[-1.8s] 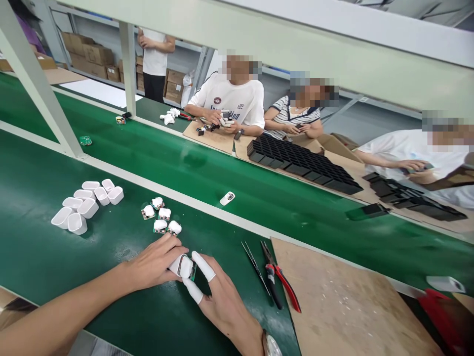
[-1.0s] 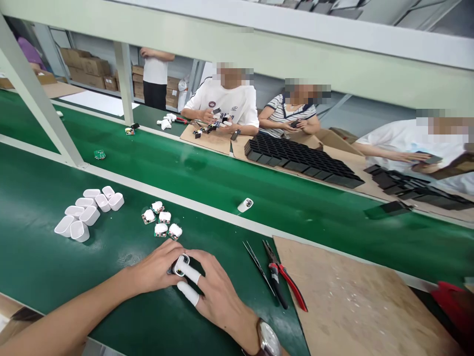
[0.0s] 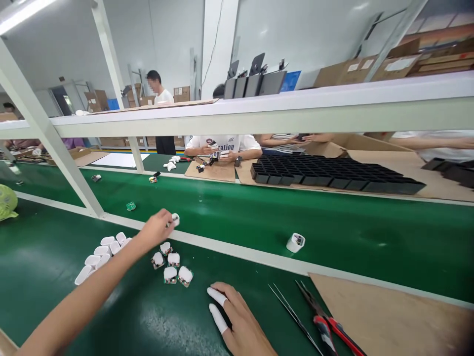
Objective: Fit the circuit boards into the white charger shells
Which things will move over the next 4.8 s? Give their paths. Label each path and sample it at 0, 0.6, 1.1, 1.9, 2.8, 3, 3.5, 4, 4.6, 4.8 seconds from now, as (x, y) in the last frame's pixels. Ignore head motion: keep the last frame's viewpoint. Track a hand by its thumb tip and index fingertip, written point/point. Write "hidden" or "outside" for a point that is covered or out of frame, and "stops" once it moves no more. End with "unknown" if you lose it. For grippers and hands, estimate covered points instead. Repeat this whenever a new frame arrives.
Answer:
white charger shell: (175, 220) (329, 255) stops
white charger shell: (127, 242) (127, 242) (127, 242) (169, 276) (188, 325) (185, 326) (183, 327) (186, 325) (183, 329) (183, 333)
circuit board with white cap: (185, 276) (183, 274) (210, 299) (213, 308) (206, 329) (202, 332) (198, 329) (194, 334) (190, 328) (190, 327)
circuit board with white cap: (131, 206) (147, 206) (192, 280) stops
left hand: (173, 227)/(172, 230) (152, 207)/(152, 204) (200, 265)/(201, 258) (164, 283)/(165, 286) outside/(200, 317) (204, 351)/(201, 311) (203, 350)/(200, 312) (200, 344)/(200, 321) (200, 345)/(204, 323) outside/(196, 303)
right hand: (218, 306)/(208, 290) (191, 286)/(181, 270) (212, 309)/(210, 293) (228, 323)/(213, 304) (213, 342)/(205, 314) (211, 348)/(201, 324) (215, 352)/(199, 341) (193, 346)/(187, 326) (192, 337)/(187, 326) (189, 337)/(194, 333)

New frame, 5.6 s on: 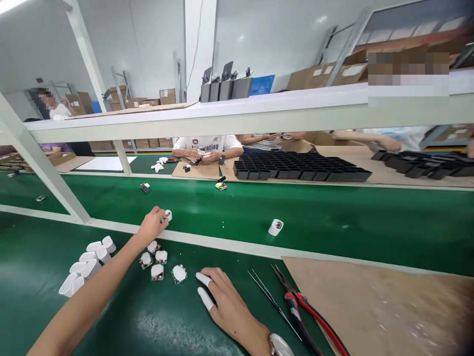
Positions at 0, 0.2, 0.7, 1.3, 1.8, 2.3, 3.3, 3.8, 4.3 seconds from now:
white charger shell: (167, 216) (172, 214) (159, 235) stops
white charger shell: (109, 244) (109, 244) (112, 242) (175, 309) (170, 311) (171, 311) (172, 315) (177, 311) (151, 222)
circuit board with white cap: (179, 273) (179, 273) (177, 273) (197, 313) (184, 311) (179, 311) (182, 316) (184, 312) hidden
left hand: (168, 223)/(167, 226) (162, 221)/(161, 217) (118, 245)/(118, 232) (178, 336)/(182, 286) (173, 320)/(179, 283) (175, 323)/(181, 289) (176, 334)/(182, 285) (180, 329)/(184, 314) (154, 229)/(155, 231)
right hand: (205, 287)/(195, 276) (205, 288)/(196, 278) (187, 287)/(177, 279) (205, 326)/(193, 304) (195, 324)/(178, 304) (191, 324)/(179, 310) (187, 331)/(176, 321) (201, 291)/(192, 278) (206, 295)/(197, 278)

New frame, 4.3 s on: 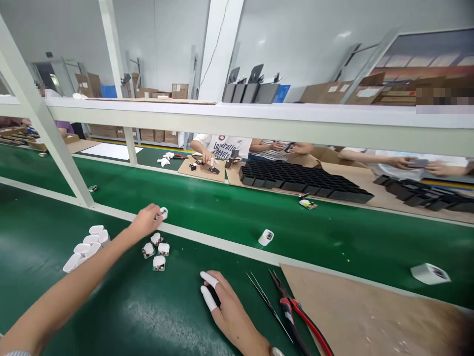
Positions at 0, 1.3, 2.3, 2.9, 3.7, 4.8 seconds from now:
white charger shell: (163, 213) (191, 222) stops
white charger shell: (104, 237) hidden (176, 293) (180, 306) (175, 304) (180, 308)
circuit board with white cap: (164, 249) (195, 269) (189, 296) (196, 302) (188, 310) (188, 318)
left hand: (161, 220)/(161, 222) (233, 292)/(233, 275) (180, 308)/(186, 276) (179, 317)/(191, 301) (191, 316)/(183, 296) (190, 324)/(184, 303)
right hand: (208, 289)/(201, 272) (198, 286)/(201, 270) (197, 306)/(187, 292) (202, 313)/(193, 294) (201, 322)/(186, 307) (189, 323)/(182, 302)

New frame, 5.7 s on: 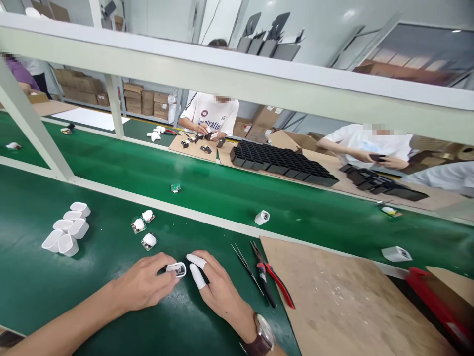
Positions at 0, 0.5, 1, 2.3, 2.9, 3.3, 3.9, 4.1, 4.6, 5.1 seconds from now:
white charger shell: (176, 269) (153, 170) (313, 230) stops
white charger shell: (80, 209) (80, 209) (77, 211) (168, 263) (166, 270) (165, 269) (167, 265) (166, 264) (163, 261) (159, 260)
circuit board with white cap: (176, 188) (176, 188) (188, 196) (176, 264) (165, 269) (164, 266) (169, 260) (168, 259) (162, 260) (160, 262)
left hand: (172, 277)/(172, 282) (153, 182)/(152, 185) (90, 206)/(82, 200) (170, 274)/(174, 244) (177, 282)/(178, 261) (175, 280)/(178, 260) (176, 280)/(180, 260) (175, 278)/(180, 261) (168, 274)/(176, 261) (170, 277)/(176, 250)
right hand: (196, 268)/(186, 256) (199, 215)/(197, 202) (186, 199)/(185, 195) (191, 269)/(183, 253) (188, 281)/(179, 266) (187, 282)/(175, 266) (189, 281)/(179, 272) (186, 280)/(179, 281) (173, 280)/(167, 273) (173, 267)/(167, 257)

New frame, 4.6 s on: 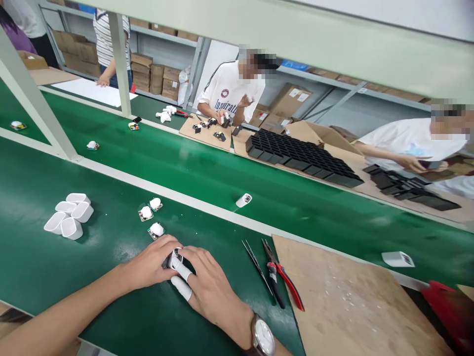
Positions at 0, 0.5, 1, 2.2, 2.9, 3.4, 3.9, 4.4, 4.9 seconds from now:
white charger shell: (175, 259) (172, 268) (207, 290) (221, 194) stops
white charger shell: (71, 228) (71, 228) (71, 228) (71, 228) (75, 238) (176, 252) (173, 267) stops
circuit board with white cap: (176, 260) (177, 258) (187, 263) hidden hidden hidden hidden hidden hidden
circuit board with white cap: (93, 145) (93, 145) (93, 145) (204, 235) (197, 255) (247, 326) hidden (167, 321) (161, 300)
left hand: (175, 266)/(185, 254) (177, 270)/(185, 242) (182, 274)/(182, 277) (179, 232)/(188, 221) (80, 240)/(77, 244) (174, 264)/(182, 239) (176, 297)/(185, 260) (180, 272)/(184, 254) (181, 279)/(183, 262)
right hand: (181, 274)/(176, 267) (182, 263)/(176, 251) (202, 242)/(194, 234) (198, 228)/(195, 215) (183, 243)/(180, 233) (203, 255)/(202, 241) (198, 267)/(197, 251) (194, 279)/(185, 270) (191, 282)/(181, 271)

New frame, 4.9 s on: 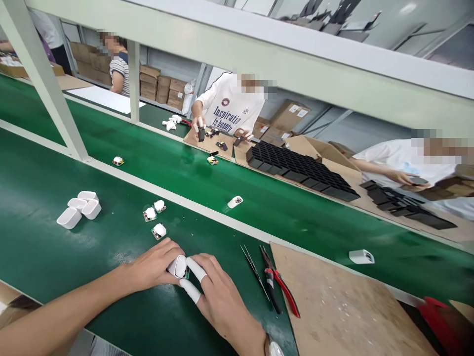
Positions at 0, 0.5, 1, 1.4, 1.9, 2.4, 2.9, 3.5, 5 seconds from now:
white charger shell: (177, 266) (176, 266) (177, 268) (177, 270) (177, 270) (177, 267) (176, 267) (182, 266) (191, 187)
white charger shell: (87, 196) (87, 196) (87, 196) (87, 196) (87, 196) (87, 196) (87, 196) (87, 196) (178, 255)
circuit board with white cap: (118, 160) (118, 160) (118, 160) (118, 160) (118, 160) (118, 160) (118, 160) (118, 160) (211, 253)
left hand: (182, 279)/(185, 262) (184, 280)/(184, 263) (185, 287)/(186, 262) (187, 284)/(185, 262) (187, 284)/(185, 263) (180, 276)/(180, 267) (178, 274)/(182, 265) (175, 275)/(173, 280) (177, 263)/(194, 246)
right hand: (192, 281)/(183, 269) (189, 277)/(184, 264) (198, 282)/(197, 272) (197, 287)/(192, 275) (190, 283)/(182, 273) (178, 279)/(169, 269) (180, 274)/(177, 265) (198, 264)/(180, 253) (198, 258)/(200, 245)

